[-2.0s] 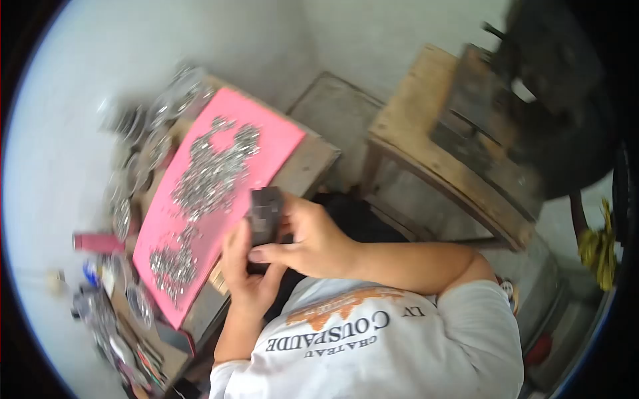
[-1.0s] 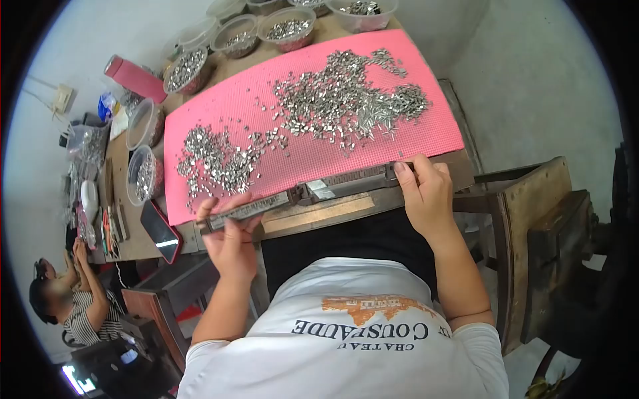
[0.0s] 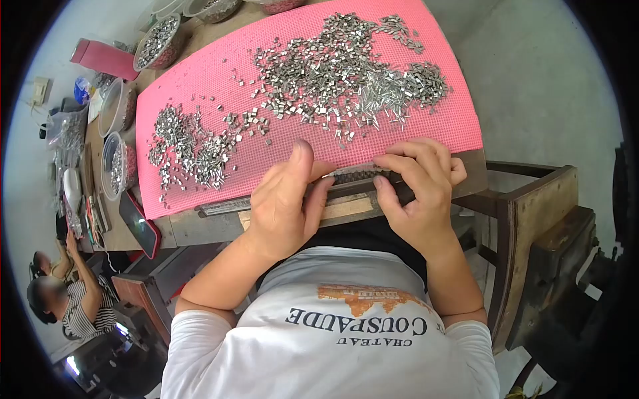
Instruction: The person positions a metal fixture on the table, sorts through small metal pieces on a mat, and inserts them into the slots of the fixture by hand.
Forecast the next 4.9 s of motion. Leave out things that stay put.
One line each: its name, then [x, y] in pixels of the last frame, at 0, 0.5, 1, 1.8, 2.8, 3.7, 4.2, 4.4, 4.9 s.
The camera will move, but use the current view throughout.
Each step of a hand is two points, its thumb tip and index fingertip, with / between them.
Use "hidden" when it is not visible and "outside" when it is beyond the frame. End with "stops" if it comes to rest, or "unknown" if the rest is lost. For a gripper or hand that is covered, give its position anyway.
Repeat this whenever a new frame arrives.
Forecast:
silver metal link band: [353, 172] [350, 165] outside hidden hidden hidden hidden hidden hidden
left hand: [327, 180]/[302, 127] [309, 173]/[280, 127] [309, 199]/[241, 148] [328, 201]/[280, 156] [325, 156]/[322, 144] [329, 143]/[334, 128] [303, 139]/[305, 130] [284, 133]/[282, 121] [349, 75]/[364, 47]
right hand: [381, 179]/[379, 164] [373, 170]/[377, 160] outside unknown

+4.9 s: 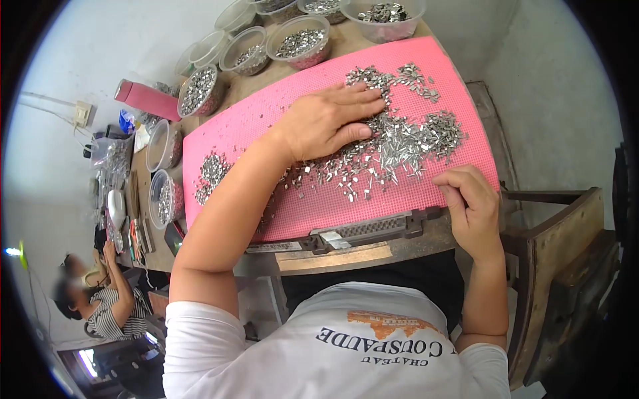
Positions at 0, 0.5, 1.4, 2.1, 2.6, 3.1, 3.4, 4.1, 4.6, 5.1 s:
left hand: [368, 131]/[380, 101] [306, 120]/[316, 102] [329, 88]/[313, 88] [331, 125]/[330, 117] [382, 235]/[387, 226] [382, 234]/[390, 220] [327, 108]/[323, 98] [318, 84]/[316, 83] [324, 84]/[327, 83] [336, 184]/[331, 179]
right hand: [444, 185]/[439, 180] [441, 188]/[438, 181] [441, 185]/[445, 179] [443, 190]/[444, 184] [406, 229]/[406, 221] [412, 234]/[407, 219] [417, 183]/[412, 170] [341, 73]/[336, 72] [346, 68]/[346, 65] [412, 232]/[408, 221]

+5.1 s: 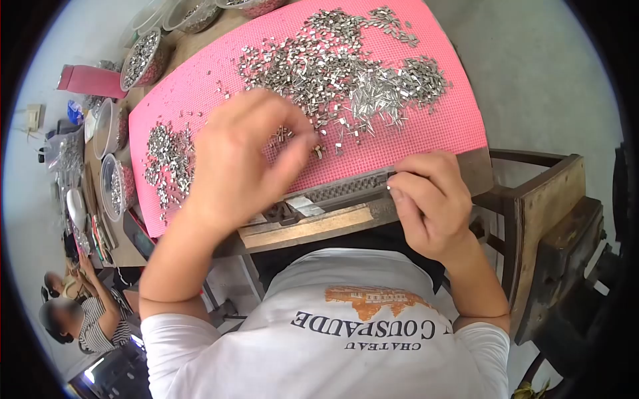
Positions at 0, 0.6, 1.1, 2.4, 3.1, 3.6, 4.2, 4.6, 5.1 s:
left hand: [303, 139]/[296, 133] [350, 194]/[354, 187] [350, 193]/[354, 185] [209, 227]/[203, 224] [169, 222]/[155, 212] [173, 235]/[160, 224] [175, 230]/[161, 215] [181, 184]/[143, 164] [235, 232]/[193, 170]
right hand: [398, 191]/[394, 180] [375, 198]/[376, 183] [389, 183]/[385, 175] outside [185, 218]/[162, 215] [215, 218]/[187, 209] [226, 224]/[210, 215] [222, 224]/[204, 210] [235, 222]/[216, 205]

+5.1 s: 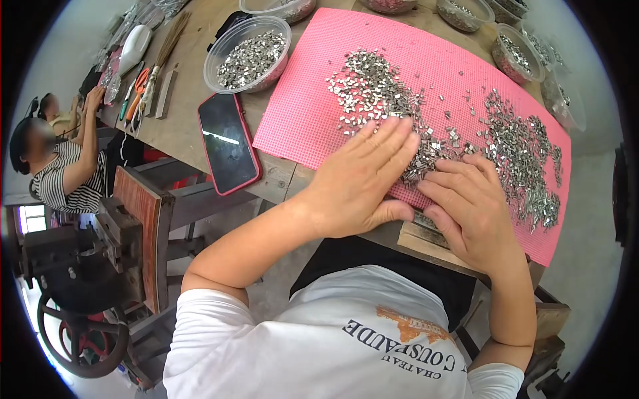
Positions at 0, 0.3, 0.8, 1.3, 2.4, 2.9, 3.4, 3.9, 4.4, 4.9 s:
left hand: [409, 218]/[407, 130] [410, 159]/[410, 77] [342, 126]/[345, 112] [328, 191]/[326, 180] [321, 133]/[321, 123] [368, 163]/[374, 151] [352, 167]/[365, 157] [351, 152]/[357, 142] [341, 152]/[353, 141] [350, 149]/[353, 138]
right hand: [426, 211]/[427, 186] [434, 214]/[436, 191] [441, 214]/[444, 194] [431, 213]/[432, 195] [436, 209]/[437, 193] [406, 172]/[410, 164] [387, 149]/[390, 146] [384, 150]/[386, 148] [423, 165]/[425, 162] [446, 171]/[449, 168]

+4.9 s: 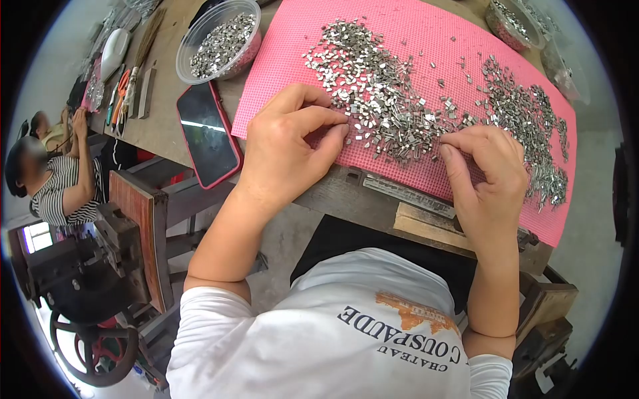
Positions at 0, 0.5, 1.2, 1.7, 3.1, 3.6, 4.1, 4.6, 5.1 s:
left hand: [338, 129]/[340, 117] [318, 143]/[323, 133] [335, 148]/[334, 140] [344, 147]/[340, 143] [335, 157]/[331, 150] [326, 150]/[326, 141] [389, 179]/[390, 174] [471, 233]/[482, 232] [476, 227]/[489, 226]
right hand: [447, 149]/[451, 146] [458, 155]/[461, 150] [441, 167]/[446, 162] [378, 161]/[382, 160] [371, 147]/[371, 142] [363, 151]/[364, 144] [509, 211]/[518, 206] [500, 241]/[510, 242] [497, 242]/[503, 241]

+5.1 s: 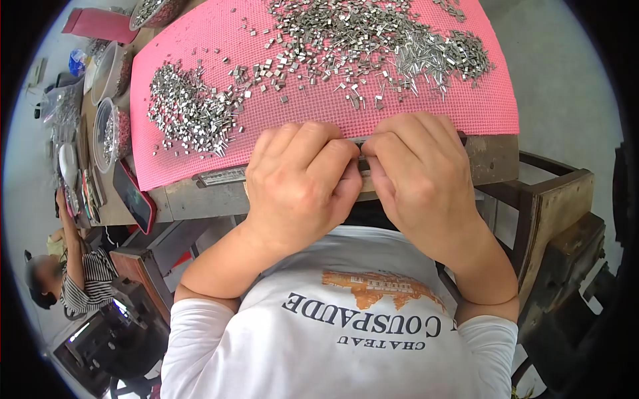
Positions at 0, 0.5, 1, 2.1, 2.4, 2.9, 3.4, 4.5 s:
left hand: [339, 162]/[347, 153] [337, 161]/[344, 153] [339, 167]/[345, 140] [341, 159]/[342, 150] [341, 163]/[348, 152] [258, 157]/[245, 134] [192, 151]/[185, 141] [188, 145]/[182, 141]
right hand: [376, 165]/[381, 162] [379, 156]/[377, 149] [383, 162]/[375, 141] [425, 147]/[430, 120] [436, 149]/[438, 122] [404, 151]/[400, 122] outside [245, 309]/[220, 272]

